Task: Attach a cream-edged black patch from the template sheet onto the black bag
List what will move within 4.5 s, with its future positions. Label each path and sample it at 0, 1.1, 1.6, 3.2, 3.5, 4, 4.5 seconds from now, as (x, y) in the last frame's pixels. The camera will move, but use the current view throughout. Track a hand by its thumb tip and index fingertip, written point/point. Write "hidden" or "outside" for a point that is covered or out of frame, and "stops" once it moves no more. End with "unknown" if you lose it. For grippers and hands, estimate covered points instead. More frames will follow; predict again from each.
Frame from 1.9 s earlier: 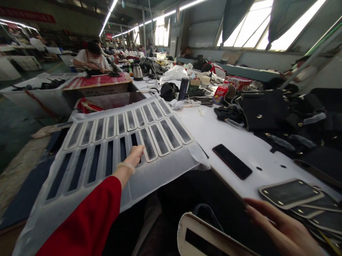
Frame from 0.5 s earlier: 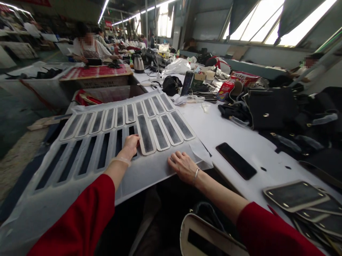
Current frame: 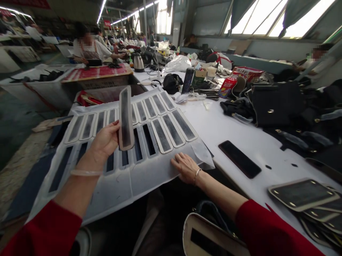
black handbag: (213, 230) (229, 234) (214, 228) outside outside outside outside
right hand: (178, 173)/(172, 163) outside outside outside outside outside outside/(207, 251)

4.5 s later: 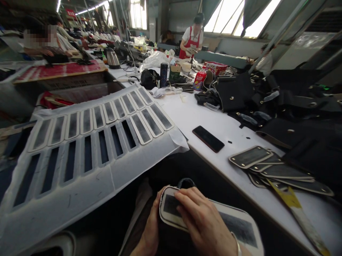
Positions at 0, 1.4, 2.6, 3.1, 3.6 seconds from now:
cream-edged black patch: (213, 219) (214, 220) (215, 219) (235, 228) (216, 215)
black handbag: (184, 235) (201, 233) (211, 232) (218, 232) (208, 215)
right hand: (183, 209)/(175, 207) (169, 216)/(168, 202) (169, 207)/(173, 198) (225, 234)/(222, 222) (236, 213)/(223, 217)

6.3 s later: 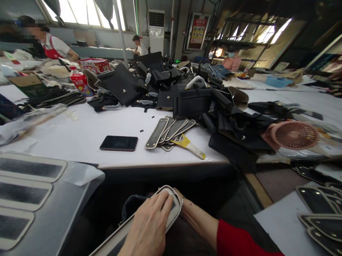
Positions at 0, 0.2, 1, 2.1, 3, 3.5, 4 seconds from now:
cream-edged black patch: (138, 228) (136, 228) (131, 236) (138, 235) (140, 233) (142, 232) (129, 244)
black handbag: (142, 229) (139, 229) (135, 235) (146, 244) (145, 241) (144, 237) (136, 251)
left hand: (159, 216)/(175, 197) (160, 214)/(176, 199) (163, 211)/(175, 201) (162, 188)/(172, 190) (161, 189)/(171, 190) (160, 193)/(168, 194) (138, 202)/(148, 186)

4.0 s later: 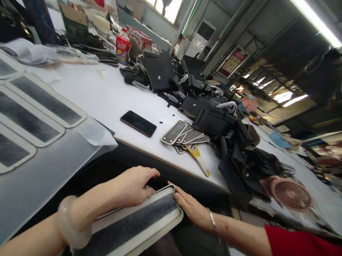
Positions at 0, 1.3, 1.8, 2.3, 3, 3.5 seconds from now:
cream-edged black patch: (128, 225) (142, 217) (148, 212) (149, 212) (145, 225) (139, 222)
black handbag: (134, 235) (136, 202) (125, 203) (127, 202) (139, 206) (138, 208)
left hand: (152, 189)/(160, 178) (158, 199)/(166, 184) (157, 204)/(169, 190) (165, 208)/(168, 193) (150, 205)/(163, 189) (117, 218)/(124, 213)

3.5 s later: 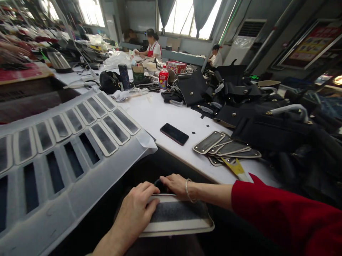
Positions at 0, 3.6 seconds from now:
black handbag: (170, 201) (168, 208)
left hand: (154, 197)/(159, 197) (146, 186)/(147, 192)
right hand: (162, 184)/(160, 187) (151, 198)/(144, 193)

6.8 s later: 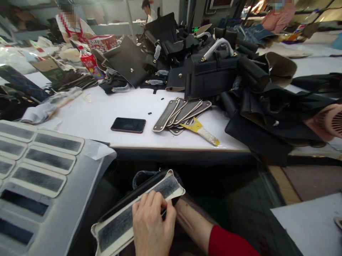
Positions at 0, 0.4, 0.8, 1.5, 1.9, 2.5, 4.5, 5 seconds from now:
cream-edged black patch: (138, 213) (140, 212) (138, 218) (139, 214) (140, 212) (139, 209) (141, 210) (130, 219)
black handbag: (136, 198) (139, 196) (137, 200) (138, 199) (138, 198) (136, 198) (137, 200) (128, 203)
left hand: (165, 200)/(165, 212) (164, 201)/(166, 212) (164, 202)/(166, 213) (153, 219)/(158, 221) (152, 217)/(155, 222) (135, 233)/(138, 236) (129, 255)/(131, 235) unknown

